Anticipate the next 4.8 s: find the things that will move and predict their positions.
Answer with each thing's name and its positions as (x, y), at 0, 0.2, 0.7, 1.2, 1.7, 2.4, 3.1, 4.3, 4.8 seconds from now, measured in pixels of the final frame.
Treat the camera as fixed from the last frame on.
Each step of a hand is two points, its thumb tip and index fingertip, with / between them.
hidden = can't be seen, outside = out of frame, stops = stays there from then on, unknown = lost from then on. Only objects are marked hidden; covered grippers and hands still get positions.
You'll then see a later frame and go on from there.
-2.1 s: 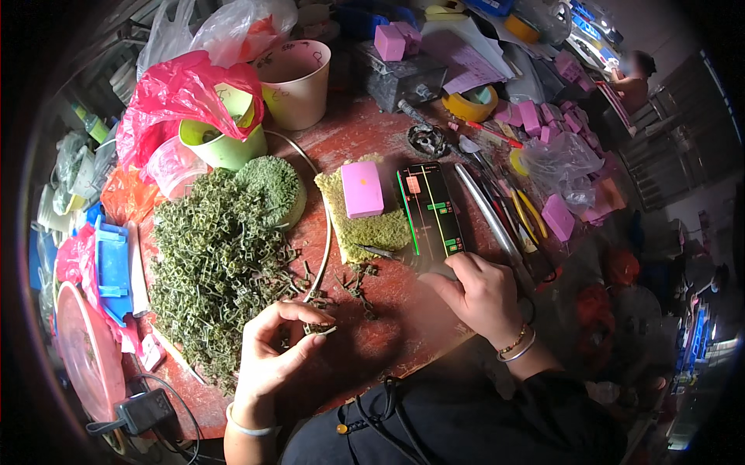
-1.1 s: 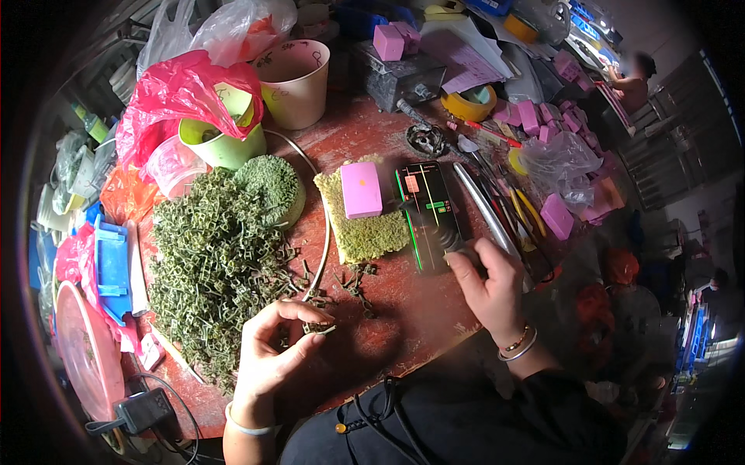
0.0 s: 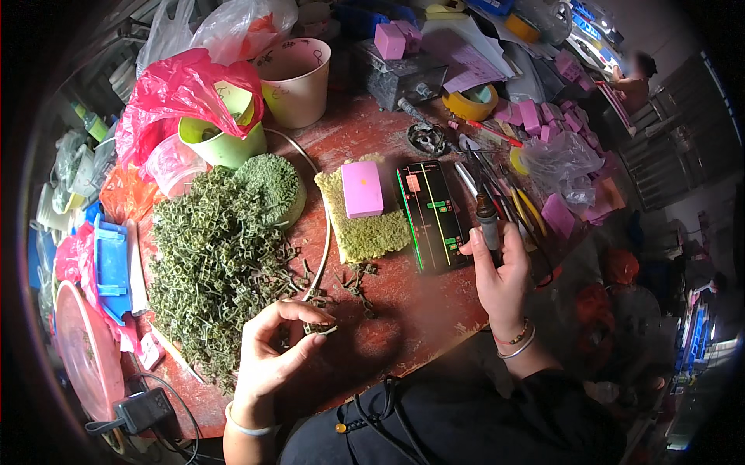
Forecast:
soldering iron with gray handle: (485, 210) (491, 210) (497, 208) (493, 208) (468, 204) (465, 207) (465, 208) (475, 206) (476, 204)
right hand: (473, 234)/(477, 234) (476, 233)/(481, 233) (481, 232)/(484, 234) (477, 231)/(477, 229) (463, 227)/(465, 221) (461, 227)/(464, 225) (461, 227)/(463, 225) (467, 226)/(470, 226) (468, 225)/(472, 224)

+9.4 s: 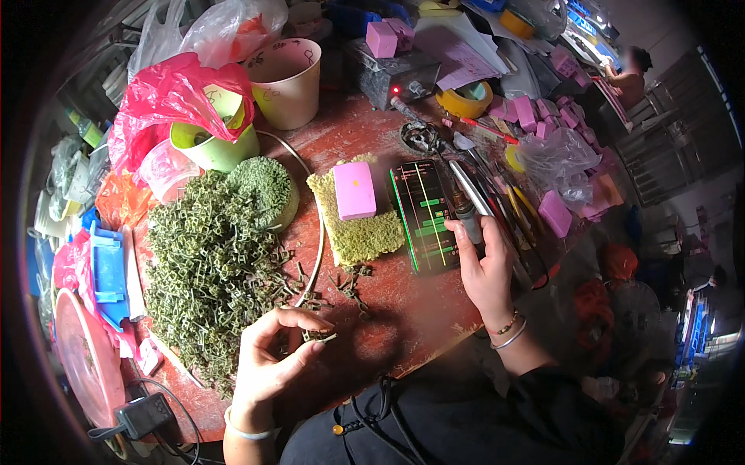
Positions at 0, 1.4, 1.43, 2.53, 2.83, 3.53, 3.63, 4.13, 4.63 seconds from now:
soldering iron with gray handle: (463, 207) (469, 210) (469, 210) (459, 210) (481, 209) (462, 225) (458, 220) (476, 241) (475, 239)
right hand: (457, 228)/(463, 229) (463, 229)/(468, 232) (464, 229)/(467, 232) (460, 230)/(465, 227) (472, 228)/(476, 222) (458, 242)/(463, 240) (457, 239)/(464, 235) (466, 252)/(472, 247) (460, 252)/(469, 245)

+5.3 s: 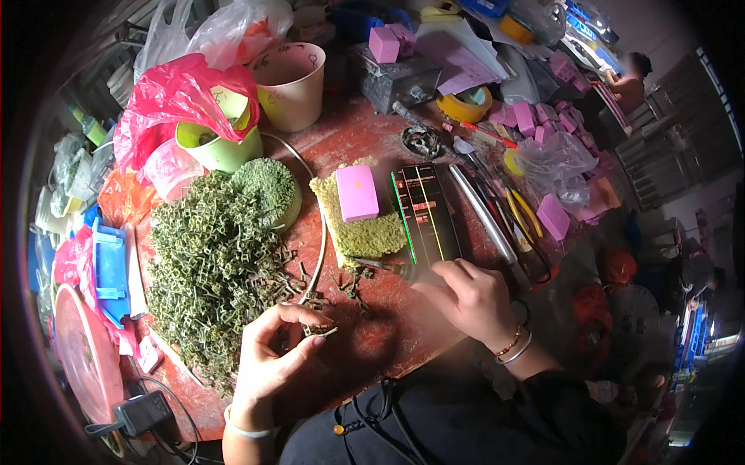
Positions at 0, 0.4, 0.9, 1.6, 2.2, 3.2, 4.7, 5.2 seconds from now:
soldering iron with gray handle: (407, 271) (473, 237) (472, 246) (412, 269) (406, 269) (397, 285) (401, 273) (401, 274)
right hand: (422, 286)/(440, 276) (471, 253)/(471, 249) (466, 259)/(472, 249) (429, 287)/(443, 273) (422, 287)/(438, 273) (406, 300)/(426, 285) (411, 289)/(435, 281) (410, 290)/(433, 281)

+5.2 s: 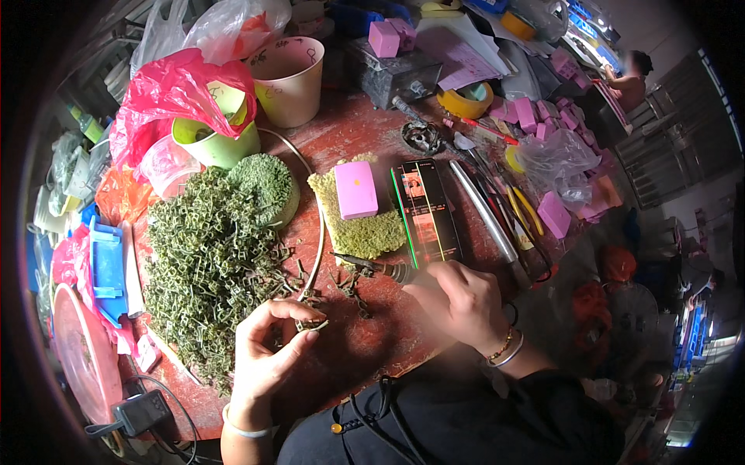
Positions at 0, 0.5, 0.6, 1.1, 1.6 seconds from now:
soldering iron with gray handle: (399, 272) (400, 271) (401, 270) (403, 269) (412, 259)
right hand: (408, 288)/(431, 279) (409, 287)/(433, 280) (410, 287)/(433, 279) (412, 285)/(435, 276) (424, 279)/(441, 266)

